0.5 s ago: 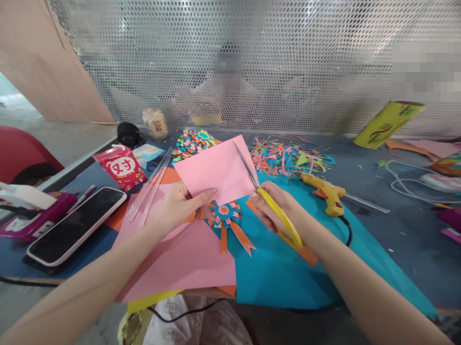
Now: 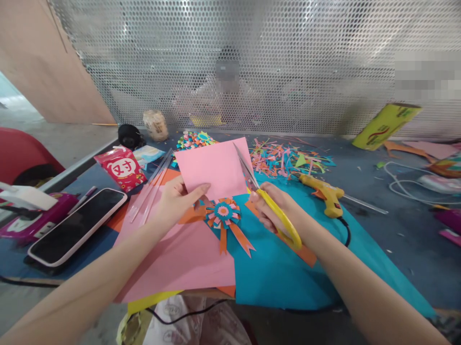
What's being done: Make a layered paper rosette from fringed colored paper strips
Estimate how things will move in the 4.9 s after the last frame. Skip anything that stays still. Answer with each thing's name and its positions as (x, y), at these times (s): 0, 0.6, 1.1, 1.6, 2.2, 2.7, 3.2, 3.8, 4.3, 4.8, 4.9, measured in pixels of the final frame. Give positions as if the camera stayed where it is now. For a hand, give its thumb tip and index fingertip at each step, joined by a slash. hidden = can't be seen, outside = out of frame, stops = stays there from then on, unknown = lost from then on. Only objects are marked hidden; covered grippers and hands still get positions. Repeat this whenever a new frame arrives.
small pink paper sheet: (214, 170) (172, 141) (190, 152) (197, 157) (197, 158) (197, 158) (196, 158) (191, 179) stops
narrow pink paper strip: hidden hidden hidden hidden hidden hidden hidden (242, 201) (242, 201) (237, 194) (238, 192)
yellow and red scissors: (265, 197) (269, 197) (268, 202) (264, 205) (264, 205) (264, 204) (263, 203) (274, 187) (270, 185) stops
left hand: (211, 186)/(203, 193) (174, 157)/(160, 157) (174, 161)/(165, 150) (179, 163)/(170, 151) (180, 164)/(171, 153) (179, 165)/(171, 153) (180, 165)/(172, 155) (178, 174)/(170, 155) (253, 206)/(249, 186) (243, 193)/(242, 179) (243, 196)/(242, 180)
right hand: (242, 192)/(258, 198) (245, 195)/(263, 195) (241, 200)/(262, 197) (240, 204)/(258, 201) (240, 205)/(260, 202) (241, 205)/(261, 205) (244, 205)/(262, 205) (255, 180)/(274, 185) (255, 179)/(271, 184) stops

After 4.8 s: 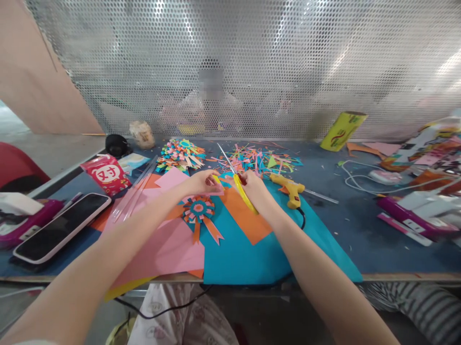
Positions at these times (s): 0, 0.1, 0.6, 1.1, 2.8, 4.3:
narrow pink paper strip: (215, 193) (216, 191) (216, 188) (217, 189) (211, 184) (209, 192)
yellow and red scissors: (239, 184) (239, 184) (237, 184) (237, 184) (221, 205) (221, 205)
layered paper rosette with ribbon tails: (199, 210) (199, 210) (199, 210) (199, 210) (201, 211) (197, 195)
left hand: (219, 192)/(220, 180) (219, 194)/(220, 180) (216, 189)/(221, 177) (218, 186)/(223, 174) (199, 211)/(197, 203) (199, 192)/(196, 169)
right hand: (228, 179)/(240, 182) (227, 180)/(240, 182) (226, 180)/(240, 183) (226, 181)/(239, 183) (213, 185)/(217, 184) (209, 192)/(213, 190)

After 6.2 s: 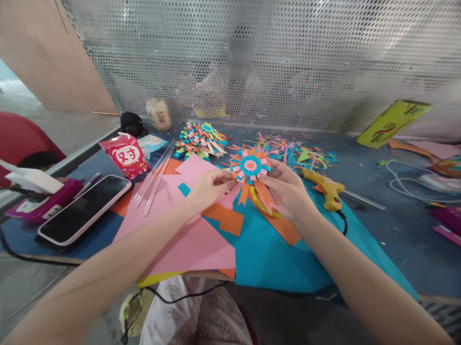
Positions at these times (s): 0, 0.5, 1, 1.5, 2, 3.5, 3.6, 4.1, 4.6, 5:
narrow pink paper strip: (233, 193) (236, 196) (237, 193) (239, 191) (239, 192) (240, 181) (242, 181) (230, 182) (234, 190) (243, 199)
layered paper rosette with ribbon tails: (251, 167) (251, 166) (252, 166) (253, 165) (254, 166) (265, 157) (262, 160) (246, 174) (245, 175) (248, 170)
left hand: (239, 183)/(234, 182) (242, 186)/(239, 186) (245, 185)/(239, 183) (246, 188)/(237, 178) (245, 186)/(239, 180) (235, 188)/(241, 175) (236, 188)/(240, 169) (234, 188)/(226, 163) (237, 181)/(228, 172) (245, 191)/(237, 184)
right hand: (258, 175)/(264, 161) (255, 175)/(261, 162) (256, 176)/(265, 162) (257, 175)/(268, 163) (257, 174)/(268, 162) (270, 166)/(280, 156) (268, 168)/(277, 157) (254, 181)/(258, 167) (253, 181)/(258, 165) (256, 177)/(260, 163)

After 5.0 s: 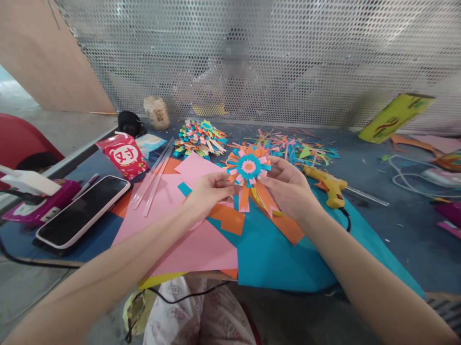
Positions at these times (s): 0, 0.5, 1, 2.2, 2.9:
narrow pink paper strip: (244, 197) (244, 199) (246, 198) (215, 160) (214, 161)
layered paper rosette with ribbon tails: (249, 168) (249, 167) (251, 165) (237, 179) (233, 178)
left hand: (246, 190)/(237, 183) (246, 189)/(239, 182) (247, 191)/(237, 177) (220, 169)/(215, 157) (221, 165)/(213, 164)
right hand: (257, 175)/(261, 160) (256, 175)/(263, 160) (257, 172)/(266, 158) (247, 183)/(252, 168) (282, 200)/(272, 191)

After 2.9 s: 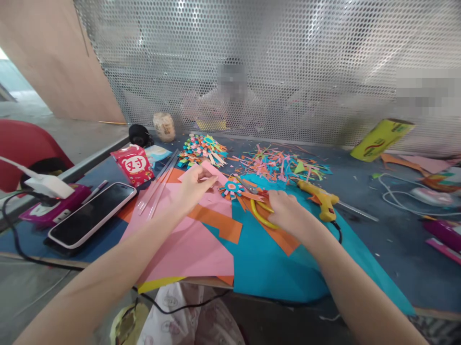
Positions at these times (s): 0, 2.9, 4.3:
narrow pink paper strip: (215, 173) (213, 162) (213, 164)
left hand: (221, 178)/(214, 176) (223, 171)/(208, 163) (223, 171)/(208, 165)
right hand: (277, 212)/(268, 204) (244, 209)/(253, 206) (245, 210)/(256, 208)

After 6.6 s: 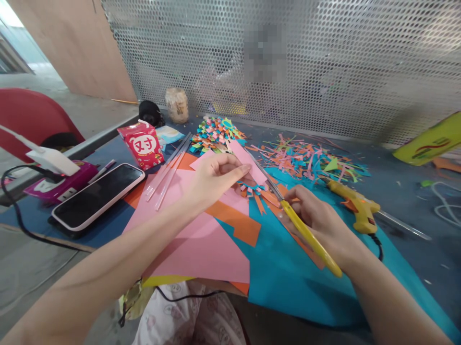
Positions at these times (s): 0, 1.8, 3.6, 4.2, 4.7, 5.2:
narrow pink paper strip: (248, 163) (245, 168) (252, 200) (249, 192) (250, 198) (249, 197)
yellow and red scissors: (290, 211) (356, 178) (312, 208) stops
yellow hot glue gun: (358, 205) hidden (384, 183) (413, 175) (343, 159) (332, 169)
left hand: (262, 165)/(244, 176) (249, 172)/(241, 178) (254, 201)/(250, 204) (256, 190)/(246, 197) (256, 196)/(244, 203) (255, 194)/(246, 201)
right hand: (270, 212)/(283, 208) (313, 166)/(327, 180) (375, 185)/(380, 200) (398, 178)/(458, 177) (316, 179)/(345, 167) (311, 184)/(333, 173)

